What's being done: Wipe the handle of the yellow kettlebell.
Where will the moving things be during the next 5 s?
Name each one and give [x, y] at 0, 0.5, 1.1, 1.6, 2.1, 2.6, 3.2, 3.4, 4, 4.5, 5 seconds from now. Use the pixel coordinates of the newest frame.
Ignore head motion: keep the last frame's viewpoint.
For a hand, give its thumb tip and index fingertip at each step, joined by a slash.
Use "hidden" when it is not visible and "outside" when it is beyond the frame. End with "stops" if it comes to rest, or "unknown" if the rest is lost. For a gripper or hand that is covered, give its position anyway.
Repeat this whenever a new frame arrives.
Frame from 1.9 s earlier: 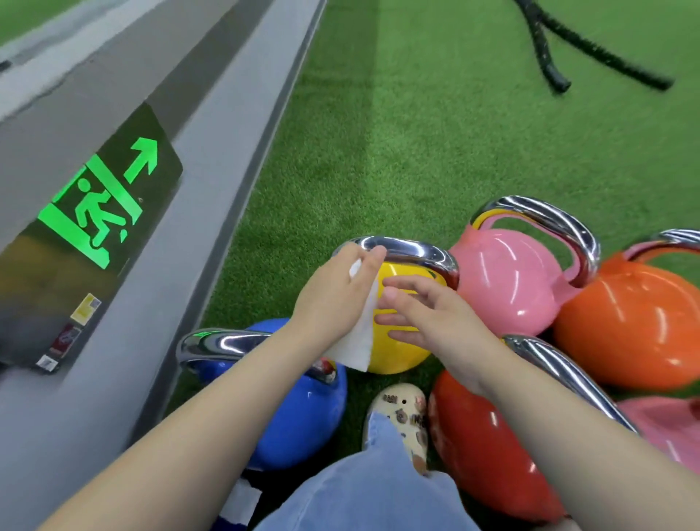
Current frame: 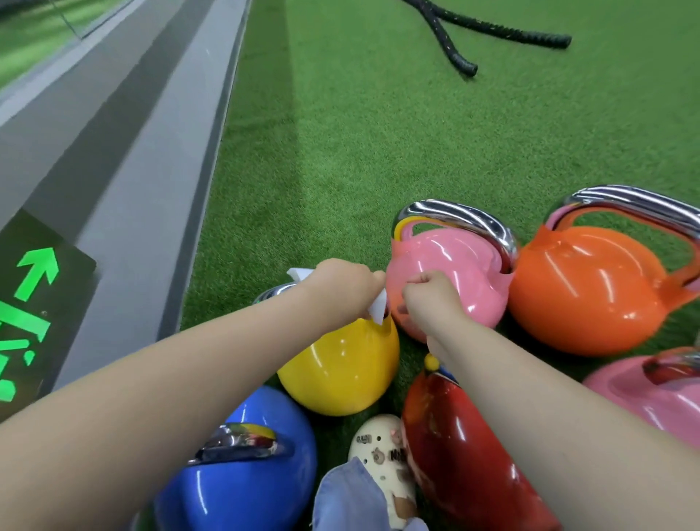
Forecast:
white wet wipe: [372, 303] [375, 306] [380, 310] [332, 292] [299, 295] [271, 304] [266, 321] [266, 321] [270, 329] [267, 317] [341, 289]
right hand: [406, 292]/[400, 284] [412, 293]/[417, 278] [415, 293]/[419, 278] [382, 310]/[371, 275] [348, 301]/[325, 269] [338, 294]/[310, 269] [340, 290]/[315, 270] [341, 291]/[313, 267] [347, 292]/[315, 273] [352, 292]/[316, 273] [358, 312]/[330, 255]

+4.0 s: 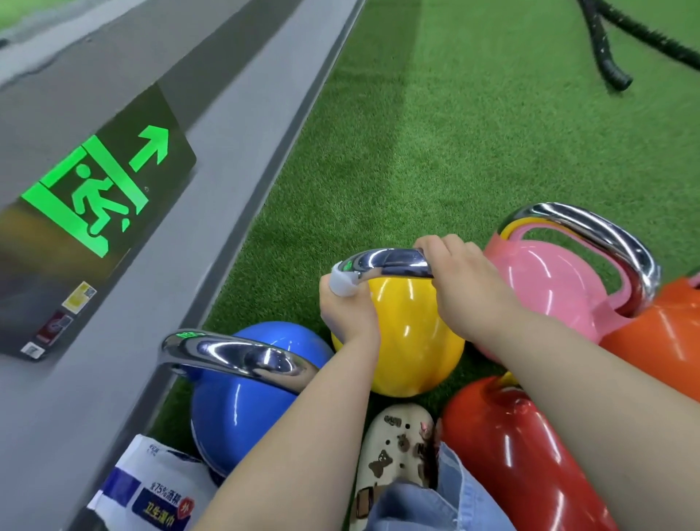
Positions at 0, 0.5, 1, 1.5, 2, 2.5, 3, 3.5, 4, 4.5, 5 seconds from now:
white wet wipe: [342, 280] [345, 267] [435, 266] [473, 296] [463, 315] [466, 282] [466, 279] [365, 267] [343, 278] [363, 270] [342, 279]
left hand: [353, 280]/[348, 273] [354, 274]/[357, 269] [398, 264]/[411, 247] [453, 294]/[473, 262] [477, 301]/[459, 283] [450, 301]/[436, 311] [468, 285]/[450, 261] [377, 289]/[374, 274] [358, 316]/[364, 286] [339, 304]/[356, 246] [342, 338]/[355, 323]
right hand: [443, 272]/[415, 241] [449, 273]/[417, 241] [446, 296]/[437, 227] [503, 325]/[510, 267] [538, 336]/[536, 288] [531, 359]/[546, 305] [540, 352]/[543, 302] [546, 344]/[541, 293] [365, 340]/[334, 329] [323, 324]/[325, 282] [331, 314]/[326, 282]

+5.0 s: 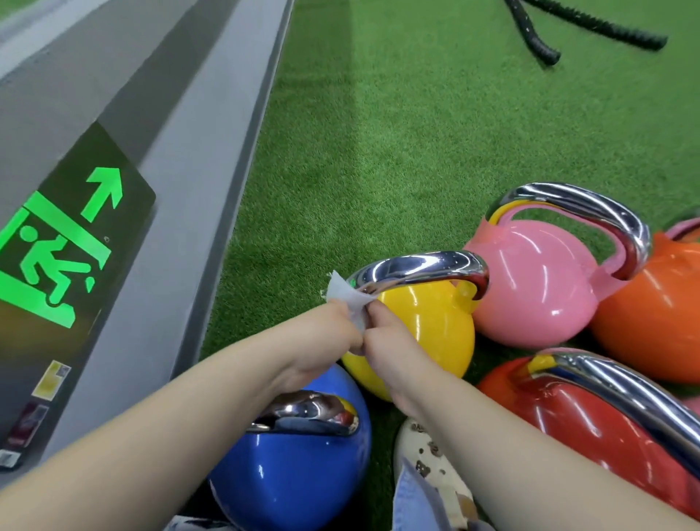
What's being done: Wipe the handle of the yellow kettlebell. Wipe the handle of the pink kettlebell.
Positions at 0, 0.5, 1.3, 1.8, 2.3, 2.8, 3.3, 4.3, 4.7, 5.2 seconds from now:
white wet wipe: [348, 298] [355, 318] [358, 319] [367, 295] [366, 290] [387, 276] [393, 269] [377, 268] [427, 266] [488, 278]
left hand: [364, 361]/[369, 340] [334, 339]/[381, 314] [357, 333]/[372, 321] [376, 304]/[396, 276] [390, 311]/[382, 296] [398, 291]/[401, 283] [388, 271]/[396, 251] [441, 253]/[458, 229] [486, 272]/[494, 256] [477, 306]/[466, 280]
right hand: [343, 336]/[331, 304] [370, 370]/[378, 318] [359, 324]/[353, 302] [366, 344]/[345, 298] [369, 330]/[347, 288] [399, 323]/[396, 281] [434, 346]/[431, 306] [486, 315]/[491, 280] [536, 281]/[540, 250] [519, 281]/[488, 246]

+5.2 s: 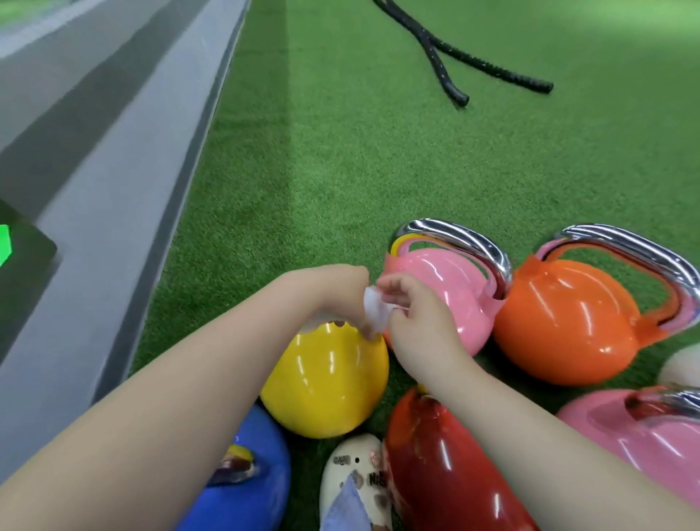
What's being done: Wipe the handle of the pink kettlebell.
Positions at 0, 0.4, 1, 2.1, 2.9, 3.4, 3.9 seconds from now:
white wet wipe: [376, 309] [343, 303] [373, 319] hidden [367, 332] [374, 318] [366, 304]
left hand: [371, 335]/[363, 311] [350, 335]/[339, 267] [373, 312]/[384, 286] [389, 331]/[385, 322] [396, 379]/[368, 323] [384, 358]/[384, 309] [380, 356]/[365, 300]
right hand: [398, 310]/[370, 281] [366, 309]/[339, 277] [405, 344]/[396, 337] [439, 337]/[424, 314] [387, 338]/[359, 323] [356, 327]/[353, 327] [364, 322]/[355, 323]

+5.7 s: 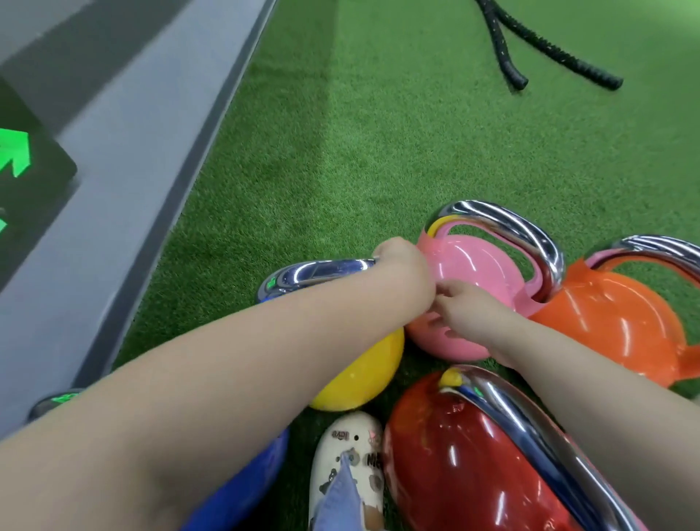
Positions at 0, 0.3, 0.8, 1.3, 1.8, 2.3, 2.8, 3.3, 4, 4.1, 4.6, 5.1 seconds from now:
white wet wipe: hidden [381, 274] [299, 276] [271, 280] [264, 311] [261, 302] [286, 268] [402, 278] [441, 207] [481, 189] [552, 244] [551, 250]
left hand: [407, 276]/[403, 269] [392, 287]/[364, 259] [291, 299]/[284, 292] [281, 303]/[288, 303] [302, 342]/[272, 326] [289, 307]/[279, 313] [284, 270]/[289, 280] [368, 277]/[381, 258] [443, 167]/[427, 216] [493, 150]/[473, 199] [627, 193]/[542, 252] [553, 236]/[517, 247]
right hand: [431, 300]/[414, 300] [402, 288]/[385, 249] [402, 303]/[381, 267] [398, 302]/[380, 272] [400, 300]/[381, 266] [402, 301]/[381, 259] [402, 305]/[381, 268] [469, 307]/[455, 260] [561, 300]/[567, 262] [554, 297]/[557, 260] [526, 276]/[534, 250] [521, 275]/[529, 261]

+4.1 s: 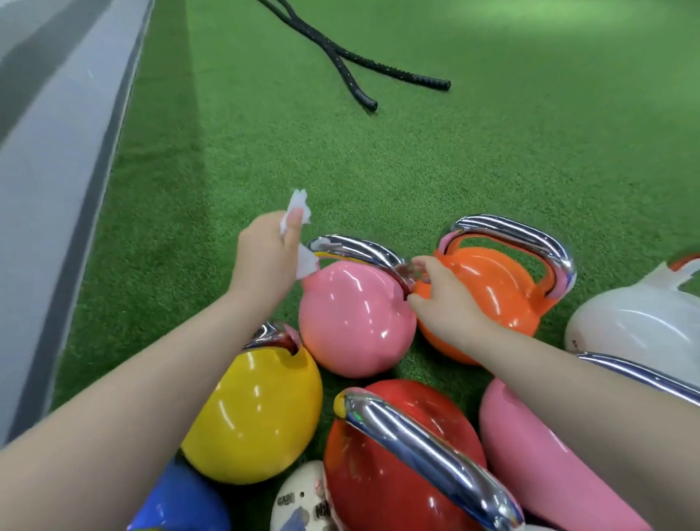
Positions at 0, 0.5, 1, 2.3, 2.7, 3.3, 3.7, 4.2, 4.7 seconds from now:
white wet wipe: [300, 235] [382, 255] [394, 256] [308, 248] [350, 233] [368, 239] [370, 240] [390, 258] [331, 250]
left hand: [296, 201]/[296, 246] [405, 203]/[391, 259] [389, 245]/[369, 262] [299, 257]/[309, 253] [313, 227]/[325, 243] [423, 265]/[404, 276] [402, 273]/[398, 248] [380, 257]/[371, 246] [317, 265]/[311, 246]
right hand: [410, 294]/[404, 262] [386, 284]/[386, 258] [384, 284]/[389, 268] [390, 285]/[397, 275] [393, 283]/[401, 272] [446, 295]/[435, 256] [429, 288]/[419, 246] [408, 279]/[406, 233] [404, 291]/[392, 257]

